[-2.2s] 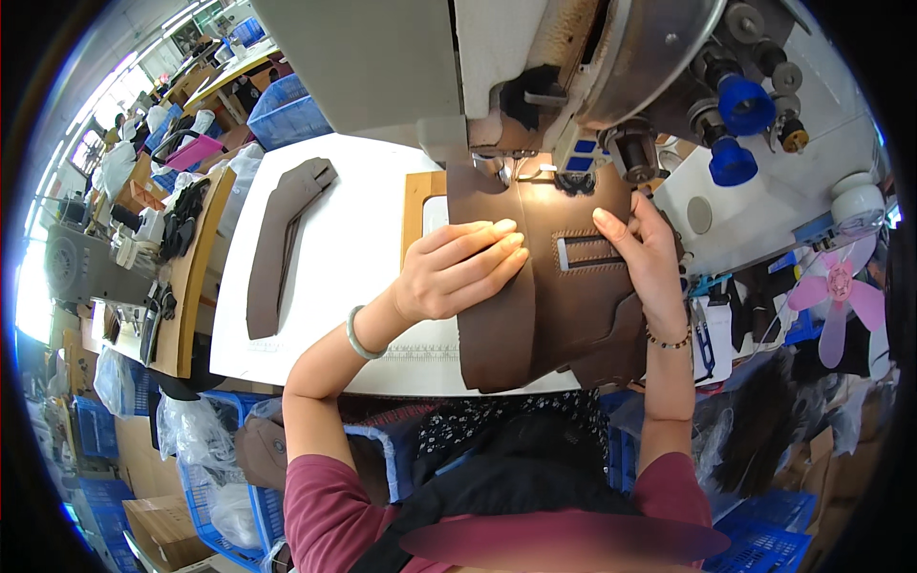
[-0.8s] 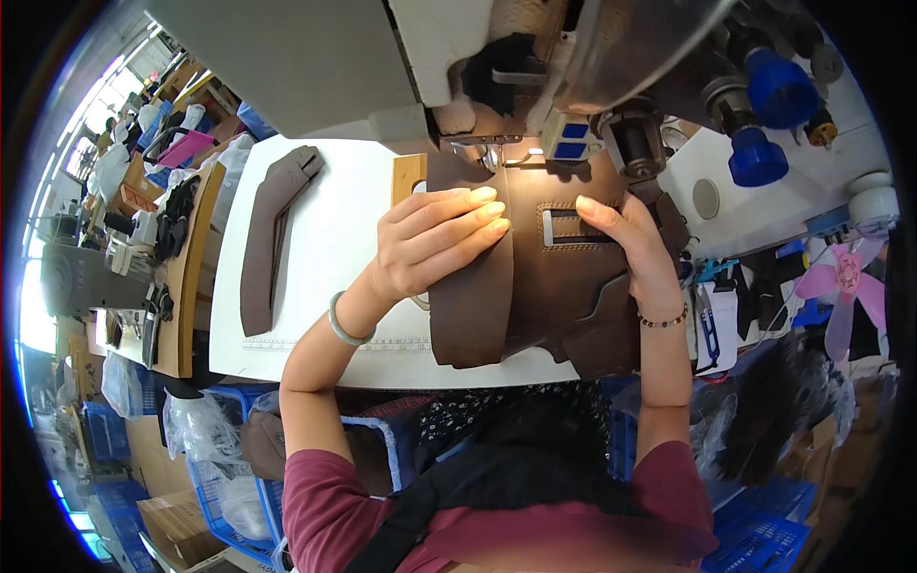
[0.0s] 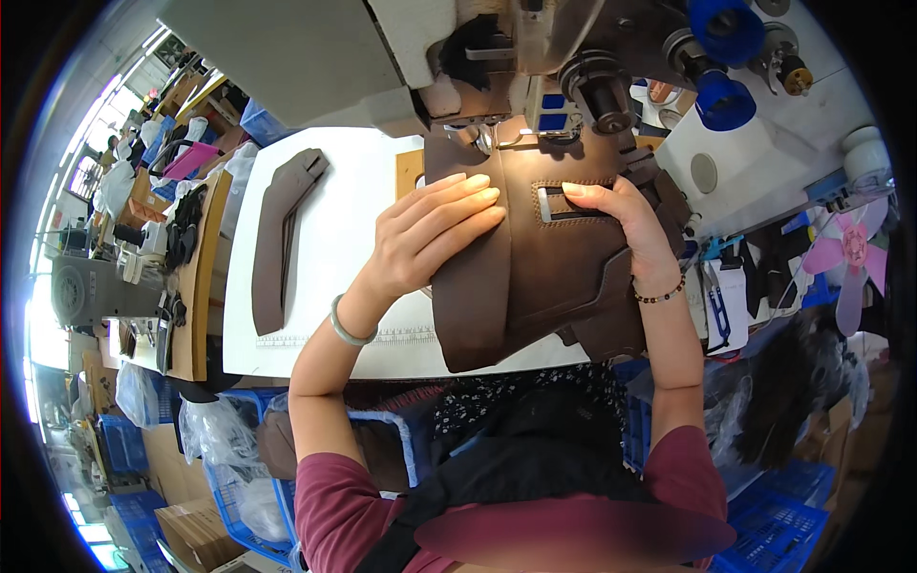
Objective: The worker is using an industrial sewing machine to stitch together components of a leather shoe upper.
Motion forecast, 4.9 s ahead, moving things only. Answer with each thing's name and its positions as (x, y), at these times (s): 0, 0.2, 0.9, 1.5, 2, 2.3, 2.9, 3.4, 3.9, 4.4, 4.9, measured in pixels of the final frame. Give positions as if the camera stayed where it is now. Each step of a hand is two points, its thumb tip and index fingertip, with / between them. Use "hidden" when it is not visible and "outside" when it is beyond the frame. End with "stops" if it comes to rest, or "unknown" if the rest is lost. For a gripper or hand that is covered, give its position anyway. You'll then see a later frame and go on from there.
brown leather upper panel with strip: (530, 241) (532, 238) (531, 232) (529, 218) (530, 209) (526, 218) (529, 221) (528, 209) (531, 207) (537, 222) (536, 220)
left hand: (478, 235)/(494, 207) (480, 235)/(493, 212) (482, 232)/(492, 218) (477, 214)/(491, 196) (469, 215)/(487, 182) (465, 230)/(486, 196) (463, 225)/(487, 192) (465, 219)/(485, 184) (465, 220)/(482, 184) (475, 227)/(496, 206) (472, 226)/(502, 205)
right hand: (573, 188)/(554, 188) (573, 187)/(553, 186) (584, 180)/(572, 177) (583, 156)/(571, 157) (583, 160)/(568, 152) (580, 168)/(571, 161) (579, 168)/(573, 161) (581, 151)/(573, 148) (628, 197)/(590, 177) (554, 267)/(547, 238) (557, 264)/(551, 238)

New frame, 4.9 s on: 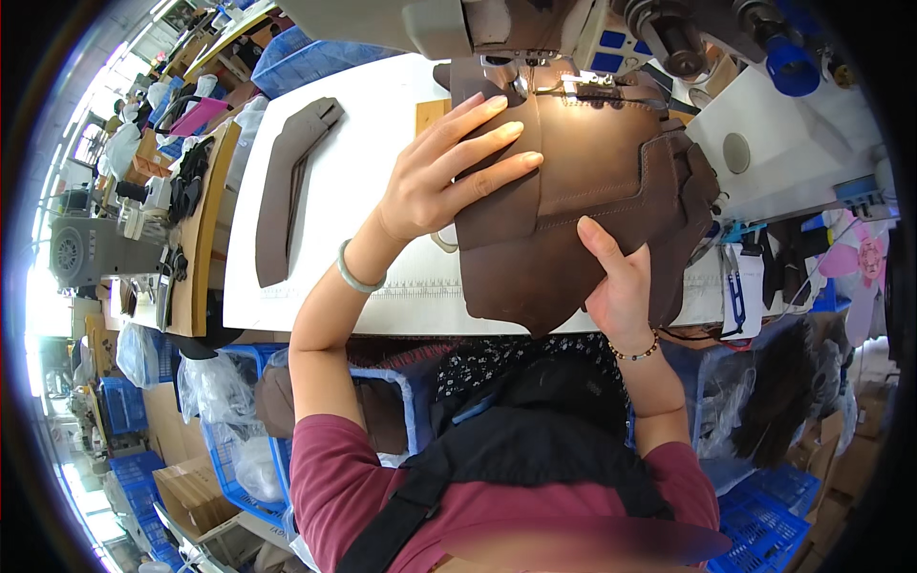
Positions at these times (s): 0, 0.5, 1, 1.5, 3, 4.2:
brown leather upper panel with strip: (567, 175) (567, 177) (567, 176) (565, 163) (558, 156) (555, 149)
left hand: (499, 175)/(533, 155) (494, 187)/(516, 149) (492, 190)/(510, 154) (492, 184)/(511, 141) (492, 167)/(518, 149) (506, 174)/(523, 154)
right hand: (586, 223)/(580, 196) (582, 221)/(582, 196) (576, 227)/(577, 199) (578, 209)/(574, 186) (588, 168)/(582, 150) (595, 161)/(587, 141)

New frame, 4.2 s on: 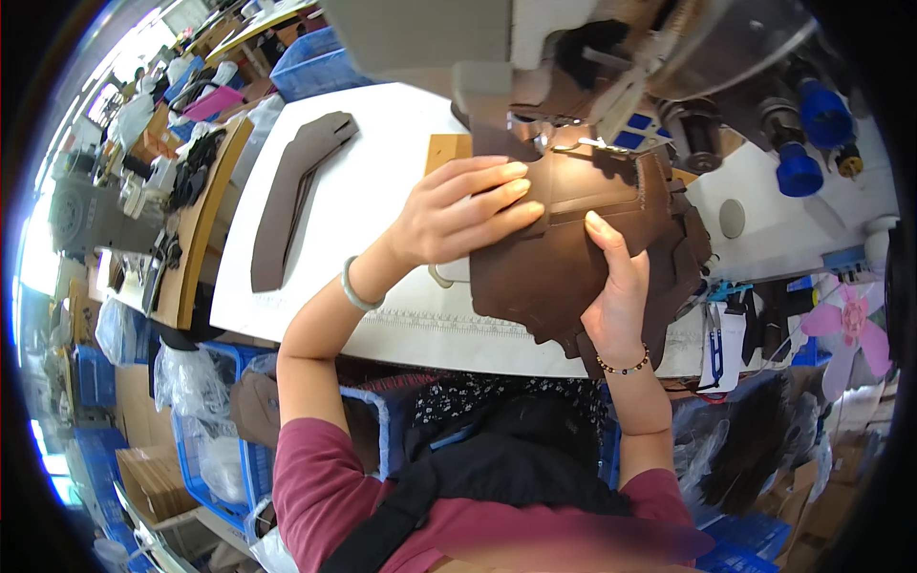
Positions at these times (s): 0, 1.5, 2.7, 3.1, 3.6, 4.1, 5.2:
left hand: (512, 222)/(532, 205) (512, 215)/(526, 193) (517, 212)/(530, 176) stops
right hand: (598, 219)/(593, 198) (591, 226)/(580, 196) (655, 152)/(638, 159) (638, 142)/(623, 174) (636, 137)/(607, 174) (640, 229)/(626, 184) (587, 214)/(577, 179)

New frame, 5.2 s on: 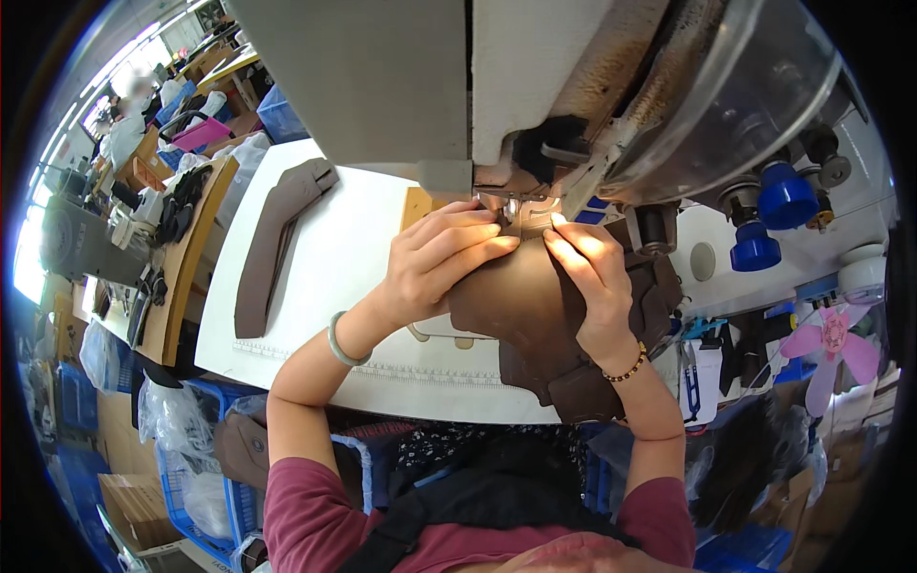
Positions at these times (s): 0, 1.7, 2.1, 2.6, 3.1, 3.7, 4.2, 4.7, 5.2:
brown leather upper panel with strip: (524, 264) (521, 256) (521, 253) (519, 252) (520, 254) (517, 254) (516, 245) (525, 239) (524, 240)
left hand: (492, 280)/(507, 238) (503, 276)/(507, 224) (493, 264)/(502, 222) (491, 261)/(496, 221) (493, 264)/(499, 219) (478, 255)/(479, 214) (474, 257)/(480, 213) (473, 264)/(500, 233) (475, 265)/(505, 233)
right hand: (558, 271)/(547, 238) (552, 264)/(554, 223) (562, 255)/(551, 225) (548, 257)/(553, 219) (554, 256)/(550, 218) (547, 257)/(554, 218) (561, 255)/(565, 221) (607, 247)/(593, 201) (884, 299)/(881, 293)

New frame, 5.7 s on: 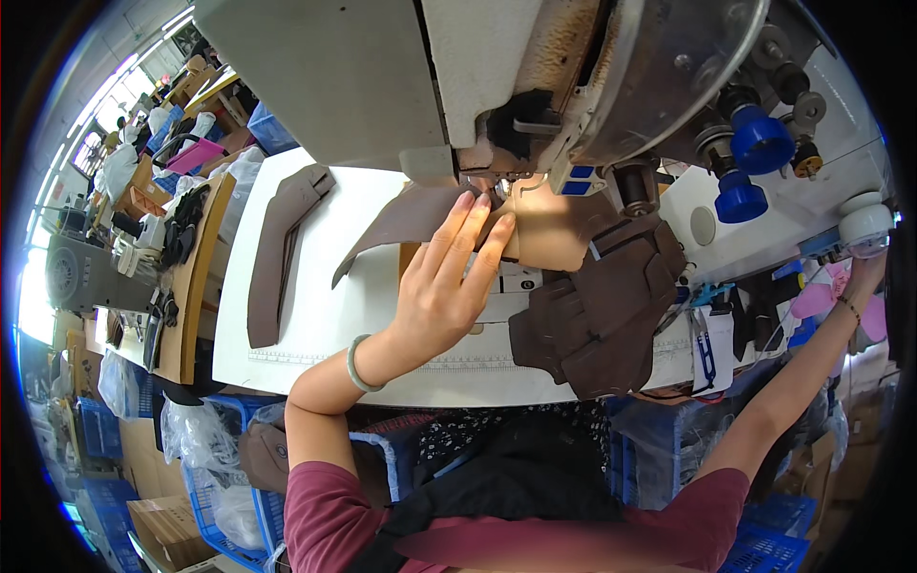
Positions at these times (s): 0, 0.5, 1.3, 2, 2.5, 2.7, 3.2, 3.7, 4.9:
brown leather upper panel with strip: (519, 221) (520, 221) (515, 218) (504, 219) (504, 220) (504, 221) (504, 217) (505, 215) (507, 203)
left hand: (474, 252)/(499, 216) (479, 249)/(497, 215) (474, 252)/(495, 217) (469, 256)/(495, 224) (468, 260)/(490, 231) (463, 262)/(493, 230) (476, 248)/(494, 230) (485, 239)/(495, 223) (476, 232)/(485, 212)
right hand: (881, 232)/(876, 219) (883, 233)/(879, 219) (600, 175)/(608, 207) (558, 261)/(544, 244) (556, 253)/(550, 248) (560, 255)/(551, 248) (559, 252)/(548, 245) (551, 243)/(548, 230) (555, 231)/(554, 206)

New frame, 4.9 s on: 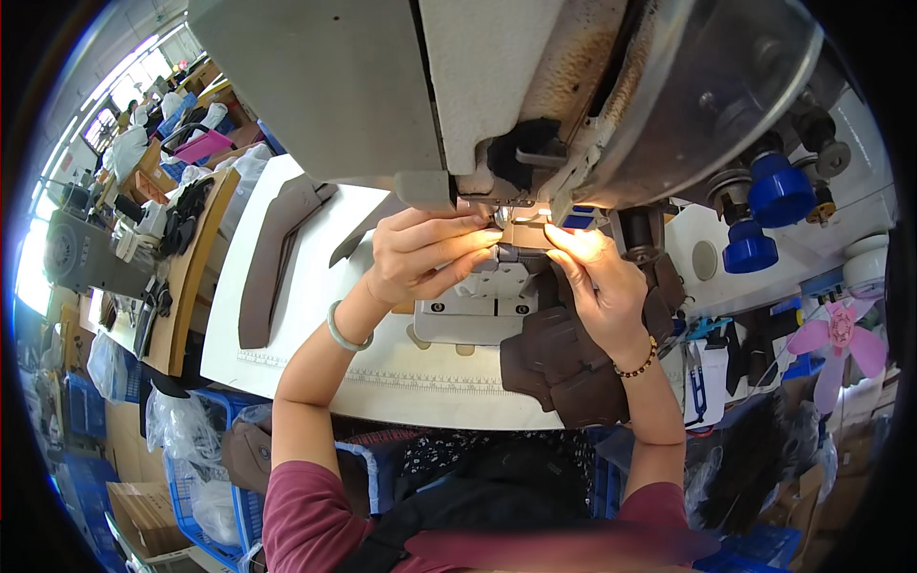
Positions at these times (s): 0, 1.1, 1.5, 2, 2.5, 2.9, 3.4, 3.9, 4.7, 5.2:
brown leather upper panel with strip: (509, 226) (500, 214) (498, 213) (449, 199) (247, 258) (355, 370) (476, 387) (477, 411) (462, 391) (457, 396)
left hand: (474, 254)/(485, 234) (464, 241)/(476, 221) (466, 239)/(476, 221) (409, 219)/(437, 218) (247, 299)/(249, 266) (391, 431)/(388, 397) (391, 424)/(414, 400) (377, 442)/(400, 415) (397, 432)/(428, 405) (394, 427)/(419, 420)
right hand: (555, 257)/(556, 232) (563, 236)/(562, 222) (564, 233)/(562, 216) (566, 227)/(558, 212) (483, 384)/(468, 353) (477, 401)/(448, 369) (563, 418)/(543, 389) (569, 448)/(544, 419) (542, 410)/(505, 408) (537, 408)/(497, 409)

